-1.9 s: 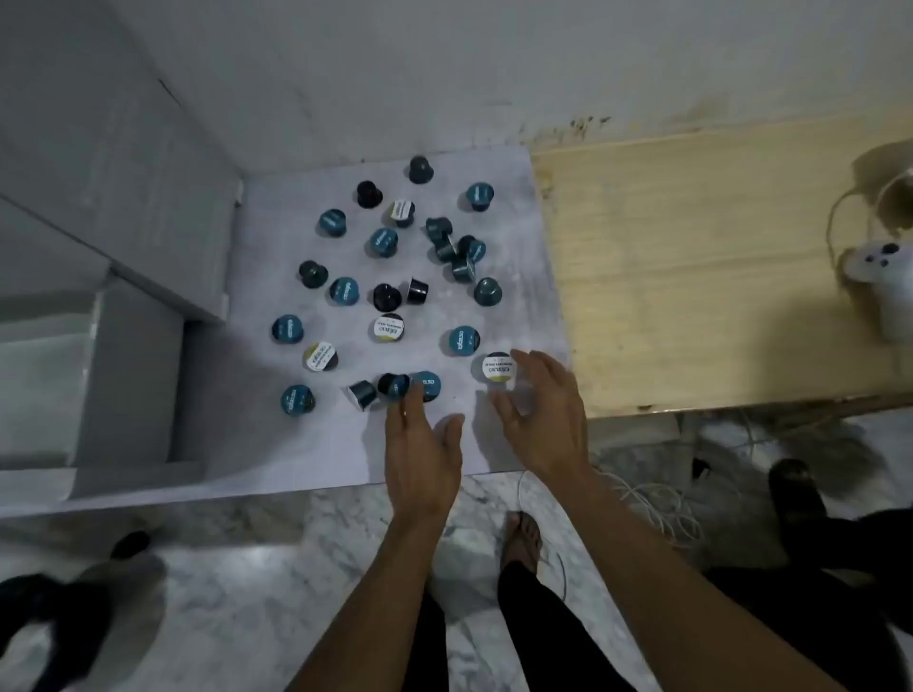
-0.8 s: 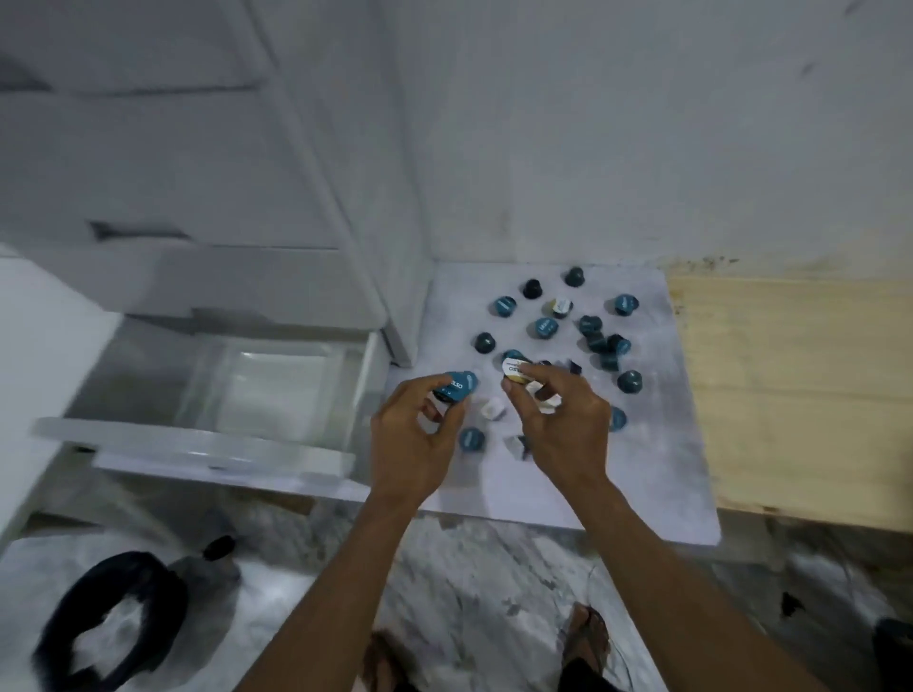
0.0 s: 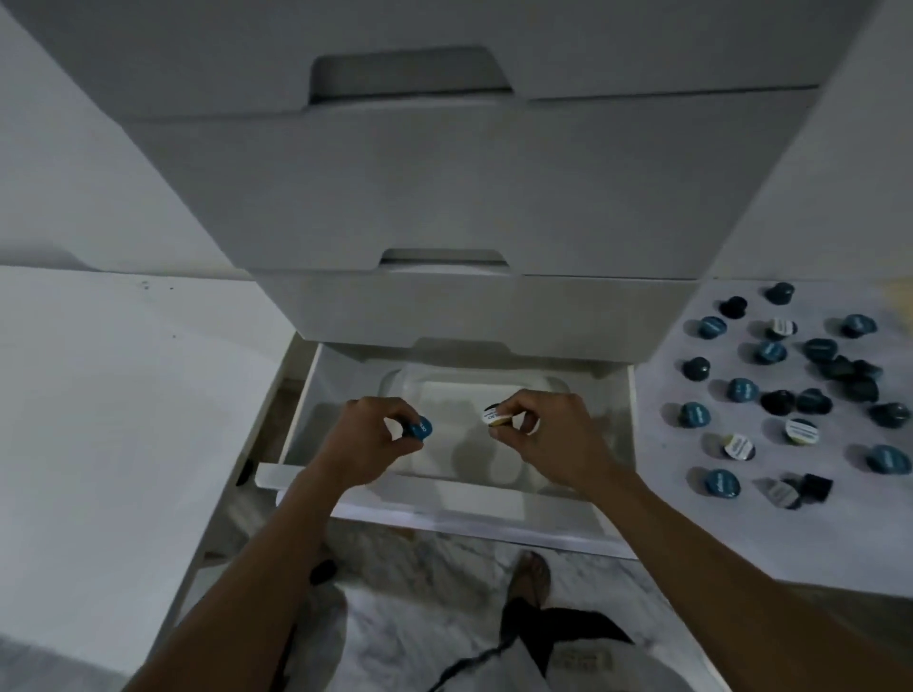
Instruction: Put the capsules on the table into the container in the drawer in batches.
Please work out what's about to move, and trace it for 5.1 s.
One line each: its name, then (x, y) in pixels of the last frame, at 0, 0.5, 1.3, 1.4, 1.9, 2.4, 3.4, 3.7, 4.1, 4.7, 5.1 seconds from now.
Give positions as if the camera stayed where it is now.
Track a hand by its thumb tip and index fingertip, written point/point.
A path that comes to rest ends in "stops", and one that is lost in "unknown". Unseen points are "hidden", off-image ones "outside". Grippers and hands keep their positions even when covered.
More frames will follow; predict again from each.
teal-lidded coffee capsule: (418, 428) (420, 448) (408, 462) stops
white-lidded coffee capsule: (496, 415) (452, 444) (436, 462) stops
teal-lidded coffee capsule: (722, 484) (722, 484) (722, 484) (722, 484) (722, 484) (722, 484) (720, 483) (716, 482) (715, 479) (756, 478) (671, 424)
white-lidded coffee capsule: (782, 494) (782, 494) (782, 494) (782, 494) (782, 494) (782, 494) (779, 491) (773, 490) (786, 485) (808, 472) (762, 387)
left hand: (419, 445)/(417, 427) (413, 461)/(415, 447) (404, 455)/(404, 445) (401, 452)/(402, 445) (415, 432)/(418, 412) (552, 404)/(548, 384) (733, 507)/(716, 466) (729, 499)/(715, 470) (736, 493)/(715, 472) (783, 494)/(763, 470) (696, 443)/(678, 414)
right hand: (491, 427)/(496, 418) (449, 453)/(447, 443) (446, 474)/(440, 459) (445, 474)/(438, 459) (448, 434)/(455, 405) (592, 410)/(609, 387) (828, 520)/(782, 488) (795, 507)/(780, 489) (800, 497)/(803, 483) (827, 486)/(827, 472) (786, 405)/(796, 389)

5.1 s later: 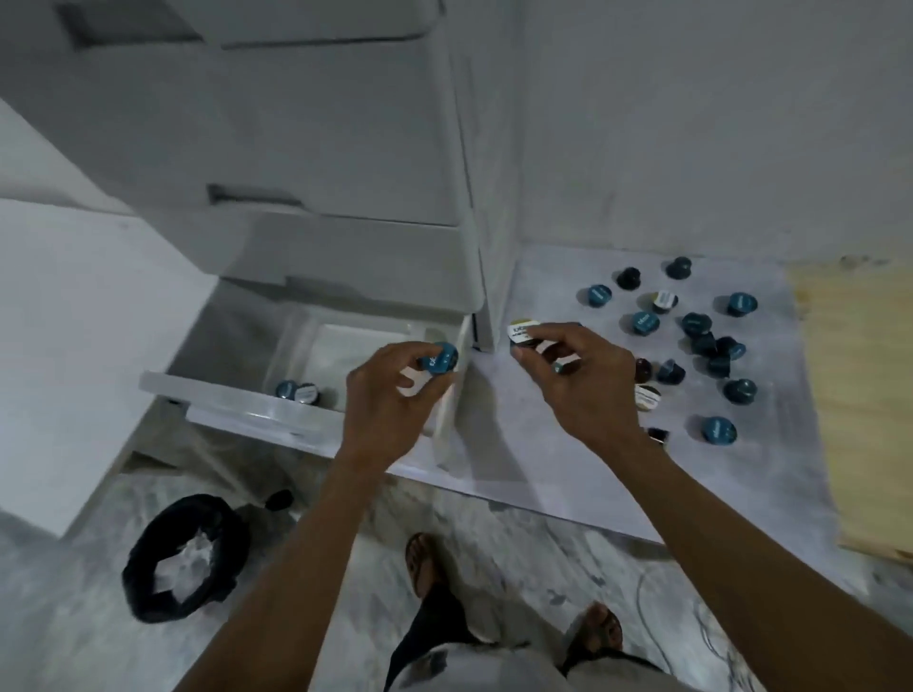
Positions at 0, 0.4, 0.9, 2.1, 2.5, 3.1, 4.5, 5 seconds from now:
teal-lidded coffee capsule: (441, 358) (292, 354) (325, 384) (325, 398) stops
white-lidded coffee capsule: (522, 332) (360, 355) (353, 386) (346, 401) stops
teal-lidded coffee capsule: (656, 435) (656, 435) (656, 435) (656, 435) (656, 435) (656, 435) (637, 431) (634, 426)
left hand: (451, 375)/(439, 348) (293, 368)/(290, 349) (315, 398)/(320, 382) (318, 389)/(322, 378) (341, 352)/(343, 334) (574, 433)/(566, 407) (600, 416)/(583, 401) (598, 417)/(582, 400)
right hand: (524, 346)/(529, 332) (350, 365)/(352, 354) (340, 394)/(346, 384) (342, 396)/(346, 387) (348, 342)/(370, 322) (674, 434)/(695, 422) (642, 443)/(650, 427) (634, 433)/(642, 424)

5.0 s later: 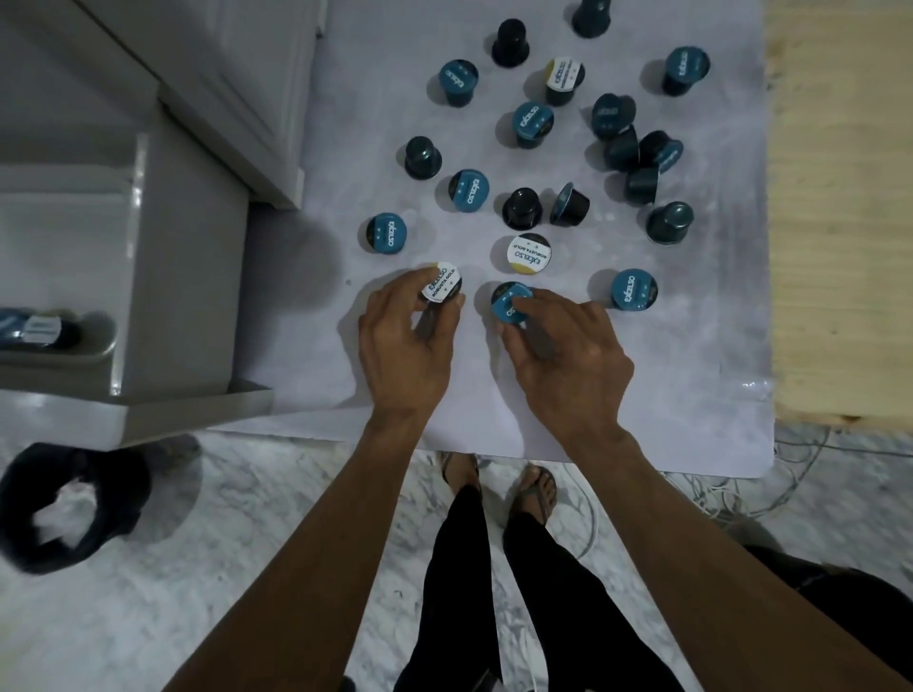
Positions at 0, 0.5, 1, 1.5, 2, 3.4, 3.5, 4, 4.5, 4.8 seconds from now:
white-lidded coffee capsule: (442, 282) (431, 285) outside outside outside (65, 308) (69, 316) (71, 328) stops
teal-lidded coffee capsule: (511, 302) (530, 288) (92, 174) outside (34, 271) (102, 314) (105, 320) (103, 326) stops
left hand: (459, 296)/(434, 271) (447, 302)/(421, 274) outside outside outside (58, 304)/(64, 284) (63, 311)/(74, 289) (64, 322)/(84, 292) outside outside
right hand: (510, 314)/(523, 298) (528, 306)/(542, 289) (84, 222)/(138, 170) outside (11, 282)/(33, 256) (68, 281)/(88, 286) (71, 289)/(91, 292) (66, 298)/(86, 285) outside/(3, 214) outside

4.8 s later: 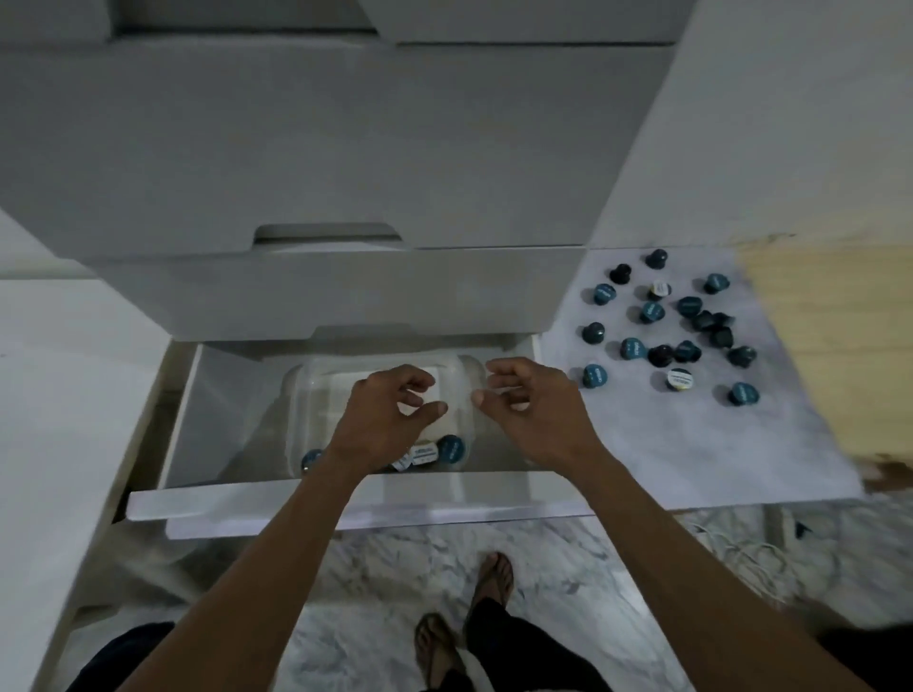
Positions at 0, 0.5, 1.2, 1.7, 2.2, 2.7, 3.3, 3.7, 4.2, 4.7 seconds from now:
white-lidded coffee capsule: (679, 380) (679, 380) (679, 380) (681, 380) (681, 367) (484, 413) (307, 419) (320, 423) (317, 425) (313, 435)
teal-lidded coffee capsule: (743, 394) (743, 394) (743, 394) (740, 393) (741, 367) (589, 390) (400, 396) (356, 418) (343, 421) (346, 429)
left hand: (446, 404)/(433, 384) (685, 387)/(675, 371) (707, 391)/(686, 372) (696, 389)/(678, 377) (695, 377)/(682, 363) (502, 428)/(487, 409) (314, 432)/(305, 415) (320, 433)/(321, 416) (318, 434)/(309, 424) (310, 434)/(318, 423)
right hand: (475, 393)/(486, 366) (762, 389)/(769, 367) (747, 416)/(749, 389) (742, 402)/(747, 391) (744, 380)/(752, 366) (592, 413)/(600, 388) (397, 412)/(400, 396) (357, 427)/(351, 415) (352, 433)/(345, 418) (364, 432)/(346, 424)

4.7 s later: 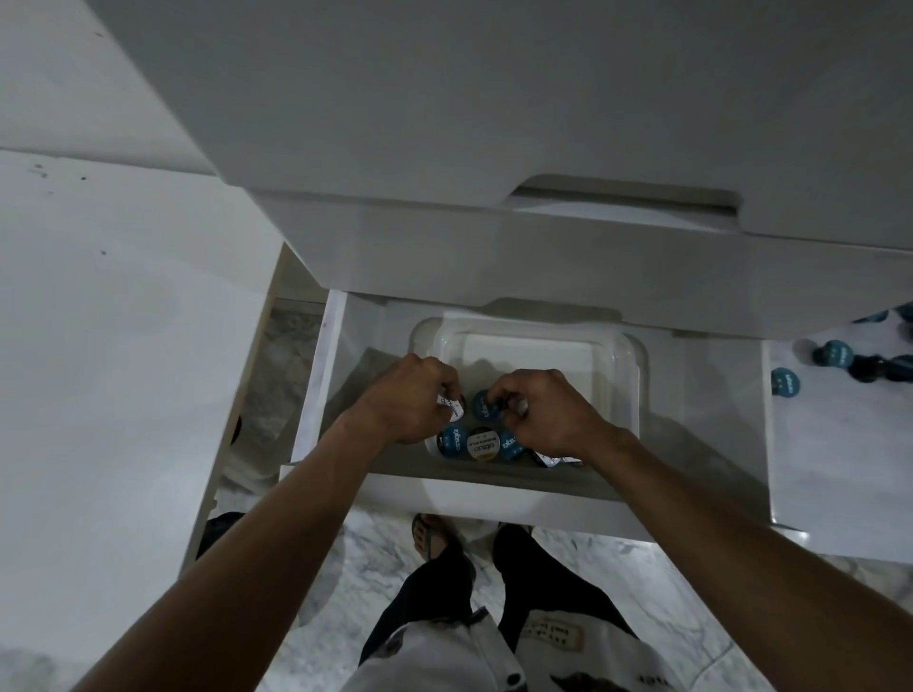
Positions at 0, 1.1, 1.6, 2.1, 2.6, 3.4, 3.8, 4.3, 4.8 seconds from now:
teal-lidded coffee capsule: (785, 382) (785, 382) (785, 382) (785, 382) (785, 382) (794, 384) (795, 386) (818, 396) outside
teal-lidded coffee capsule: (865, 368) (865, 368) (865, 368) (865, 368) (865, 368) (866, 372) (855, 364) (872, 379) outside
left hand: (451, 410)/(459, 397) (502, 423)/(501, 400) (829, 509)/(822, 486) outside (814, 405)/(780, 361) (807, 400)/(792, 380) (804, 400)/(791, 382) (826, 412)/(810, 396) outside
right hand: (512, 416)/(490, 402) (556, 425)/(560, 398) (898, 532)/(904, 509) outside (892, 380)/(876, 347) (882, 386)/(882, 378) (865, 378)/(866, 359) (881, 396)/(892, 383) outside

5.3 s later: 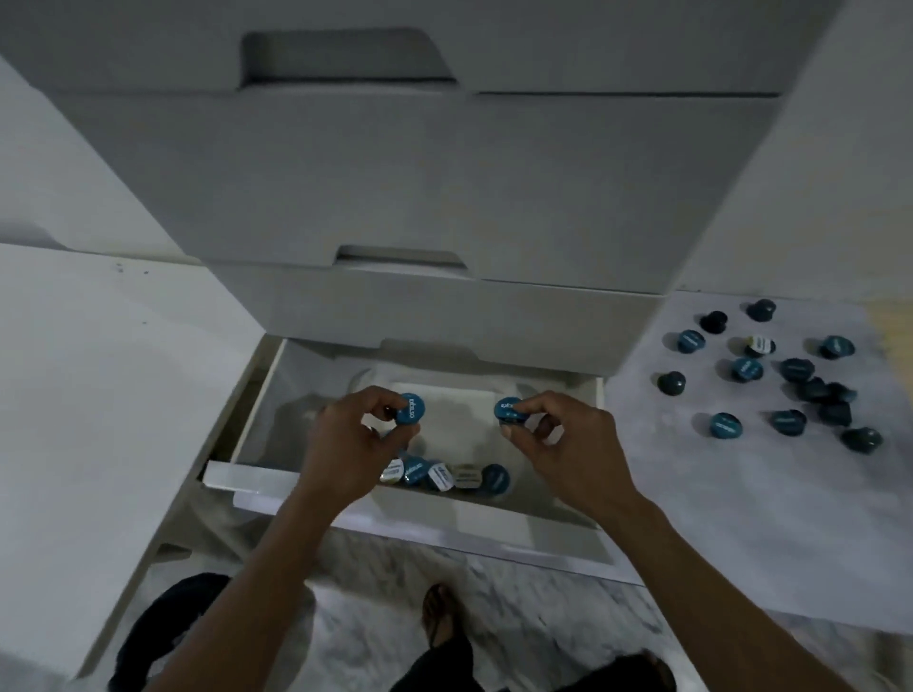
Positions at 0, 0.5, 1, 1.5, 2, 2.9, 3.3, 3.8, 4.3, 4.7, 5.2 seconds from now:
teal-lidded coffee capsule: (408, 410) (416, 424) (422, 431) (421, 438) stops
teal-lidded coffee capsule: (511, 411) (447, 429) (444, 436) (446, 444) stops
teal-lidded coffee capsule: (725, 425) (725, 425) (725, 425) (725, 425) (725, 425) (725, 425) (725, 425) (725, 426) (726, 425) (729, 424) (718, 452)
left hand: (414, 426)/(405, 408) (413, 437)/(413, 422) (417, 445)/(418, 429) (417, 444)/(421, 433) (431, 427)/(432, 409) (783, 483)/(758, 461) (754, 450)/(738, 412) (738, 439)/(722, 417) (740, 436)/(721, 418) (742, 439)/(726, 418) (733, 471)/(718, 440)
right hand: (506, 427)/(515, 413) (445, 438)/(446, 426) (451, 447)/(446, 438) (453, 449)/(445, 440) (461, 423)/(462, 406) (899, 485)/(900, 470) (846, 452)/(824, 415) (797, 440)/(778, 423) (775, 433)/(780, 420) (786, 430)/(791, 418) (795, 443)/(794, 423)

